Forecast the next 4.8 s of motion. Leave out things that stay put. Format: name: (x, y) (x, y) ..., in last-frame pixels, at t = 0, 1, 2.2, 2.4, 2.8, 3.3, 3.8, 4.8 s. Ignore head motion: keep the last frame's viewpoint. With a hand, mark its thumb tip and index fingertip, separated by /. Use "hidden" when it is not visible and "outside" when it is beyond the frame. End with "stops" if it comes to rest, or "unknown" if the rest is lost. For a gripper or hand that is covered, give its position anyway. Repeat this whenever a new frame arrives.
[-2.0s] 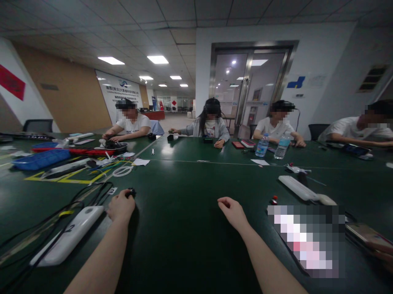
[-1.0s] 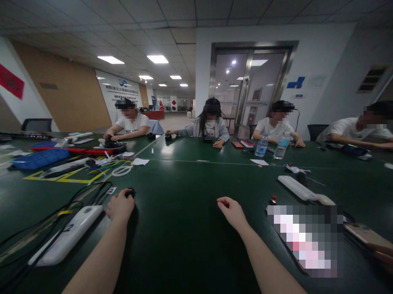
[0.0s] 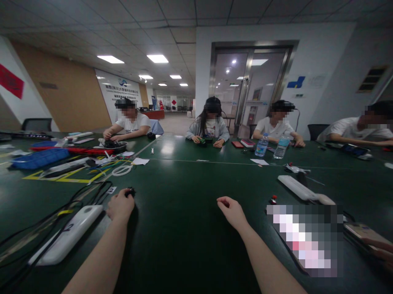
small black device: (131, 192) (131, 192) (130, 192) (129, 193) (130, 193) (194, 214) stops
left hand: (130, 193)/(128, 191) (130, 194)/(129, 191) (130, 194)/(127, 191) (131, 193)/(119, 192) (134, 194)/(125, 193) (194, 222)/(198, 212) stops
right hand: (220, 204)/(216, 201) (220, 204)/(217, 201) (220, 204)/(216, 201) (220, 205)/(216, 202) (219, 205)/(216, 202) (215, 207)/(212, 202) (202, 222)/(198, 214) (228, 192)/(227, 191)

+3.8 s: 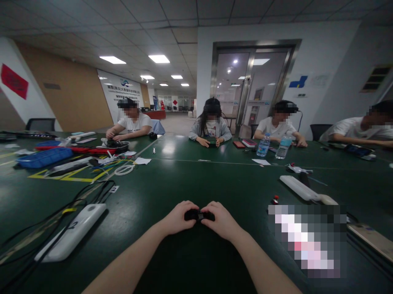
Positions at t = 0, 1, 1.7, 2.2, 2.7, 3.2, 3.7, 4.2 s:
right hand: (204, 221)/(200, 214) (230, 192)/(228, 191) (230, 193)/(230, 192) (230, 192)/(232, 191) (231, 192)/(233, 190) (230, 192)/(233, 190) (231, 192)/(233, 189) (204, 216)/(201, 209)

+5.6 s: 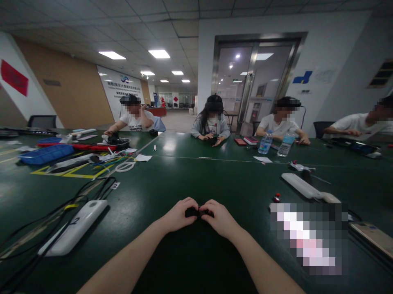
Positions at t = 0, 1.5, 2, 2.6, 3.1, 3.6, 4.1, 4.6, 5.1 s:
small black device: (195, 212) (154, 187) (135, 187) (132, 188) (130, 187) (129, 187) (131, 187) (132, 187) (201, 202)
left hand: (195, 218)/(198, 213) (154, 191)/(156, 187) (133, 189)/(133, 186) (134, 188)/(133, 185) (131, 188)/(128, 186) (129, 188)/(128, 185) (131, 188)/(130, 184) (130, 188)/(129, 186) (197, 206)/(203, 199)
right hand: (203, 216)/(198, 212) (216, 205)/(215, 200) (220, 203)/(217, 200) (219, 201)/(215, 200) (220, 201)/(216, 200) (220, 201)/(217, 199) (222, 202)/(219, 199) (222, 200)/(219, 198) (219, 201)/(216, 199)

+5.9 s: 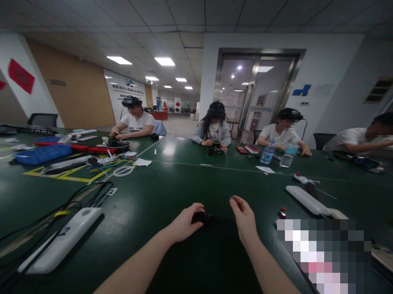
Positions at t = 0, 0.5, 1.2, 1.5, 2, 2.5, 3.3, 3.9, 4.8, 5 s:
small black device: (203, 218) (203, 217) (201, 217) (200, 218) (204, 219) (146, 192) (142, 191) stops
left hand: (201, 225)/(204, 207) (200, 225)/(203, 207) (201, 226)/(204, 209) (201, 225)/(205, 212) (201, 225)/(210, 222) (147, 194)/(148, 189) (140, 193)/(139, 189) stops
right hand: (230, 201)/(230, 198) (239, 200)/(238, 199) (214, 217)/(212, 211) (209, 225)/(204, 219) (208, 226)/(205, 217) (220, 216)/(216, 211) (220, 217)/(216, 213) (221, 217)/(216, 213) (232, 204)/(227, 207) (231, 205)/(226, 208)

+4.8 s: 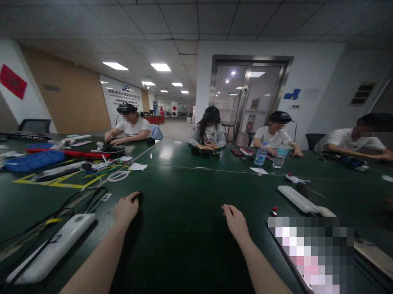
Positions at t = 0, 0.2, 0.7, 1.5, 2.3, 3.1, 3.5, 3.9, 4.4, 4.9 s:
small black device: (139, 195) (138, 196) (139, 196) (136, 197) (137, 197) (140, 197) (146, 197) (143, 198) (142, 197) (187, 212)
left hand: (136, 198)/(137, 194) (136, 198)/(137, 194) (136, 198)/(137, 194) (135, 199)/(128, 196) (138, 199)/(129, 196) (143, 197)/(135, 197) (146, 200)/(142, 197) (143, 199)/(138, 197) (145, 198)/(137, 197) (184, 217)/(185, 205)

